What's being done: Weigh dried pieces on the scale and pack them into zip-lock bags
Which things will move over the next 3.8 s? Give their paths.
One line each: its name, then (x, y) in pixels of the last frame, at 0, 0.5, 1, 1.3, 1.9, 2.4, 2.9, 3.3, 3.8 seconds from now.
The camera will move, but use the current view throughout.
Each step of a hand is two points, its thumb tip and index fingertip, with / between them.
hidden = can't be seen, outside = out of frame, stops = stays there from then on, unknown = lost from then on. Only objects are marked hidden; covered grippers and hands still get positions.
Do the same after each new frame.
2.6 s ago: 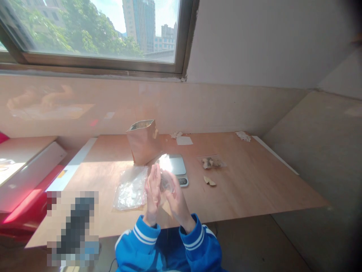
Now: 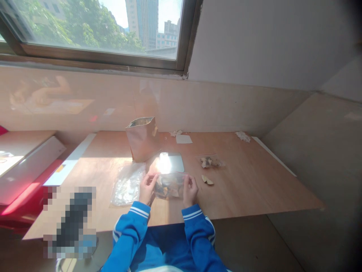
left hand: (157, 175)/(158, 176) (158, 176)/(158, 176) (159, 177)/(159, 177) (160, 178)/(160, 177) (162, 179)/(162, 178) (162, 179)/(162, 178) (163, 179)/(162, 178) (164, 179)/(163, 179) (167, 181)/(166, 181)
right hand: (186, 177)/(183, 177) (183, 177)/(182, 176) (183, 177)/(181, 176) (180, 177)/(179, 176) (180, 178)/(179, 178) (179, 178)/(179, 177) (178, 179)/(177, 179) (176, 179)/(176, 180) (173, 181)/(173, 182)

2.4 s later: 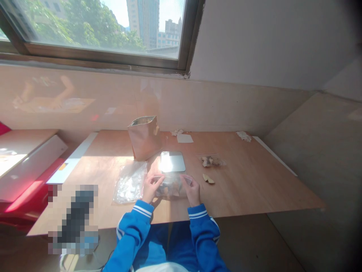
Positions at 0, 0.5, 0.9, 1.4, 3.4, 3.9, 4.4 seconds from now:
clear zip-lock bag of dried pieces: (171, 186) (170, 186) (170, 186) (170, 187) (207, 173) (214, 166) (215, 167)
left hand: (164, 177)/(164, 177) (165, 178)/(164, 177) (166, 178)/(165, 177) (169, 180)/(168, 180) (162, 175)/(170, 180) (141, 170)/(142, 165) (143, 156)/(134, 148)
right hand: (181, 177)/(180, 176) (179, 177)/(179, 178) (177, 178)/(178, 179) (174, 180)/(174, 181) (227, 158)/(219, 165) (222, 159)/(228, 154) (205, 184)/(201, 179)

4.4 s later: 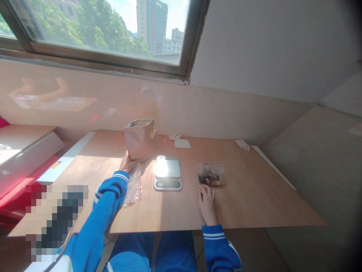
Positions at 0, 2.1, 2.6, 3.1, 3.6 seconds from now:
brown paper pouch with red label: (140, 140) (151, 161) (151, 162) (149, 161) (149, 158)
left hand: (139, 159)/(131, 150) (136, 161)/(137, 155) stops

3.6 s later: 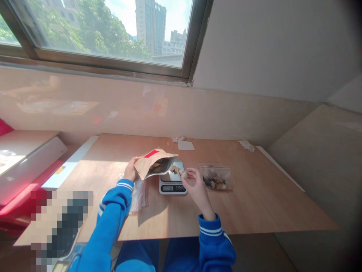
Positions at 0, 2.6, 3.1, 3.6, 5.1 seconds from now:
small handful of dried slices: (180, 172) hidden (176, 166) stops
tan dried slices: hidden hidden (178, 176) (167, 177) hidden

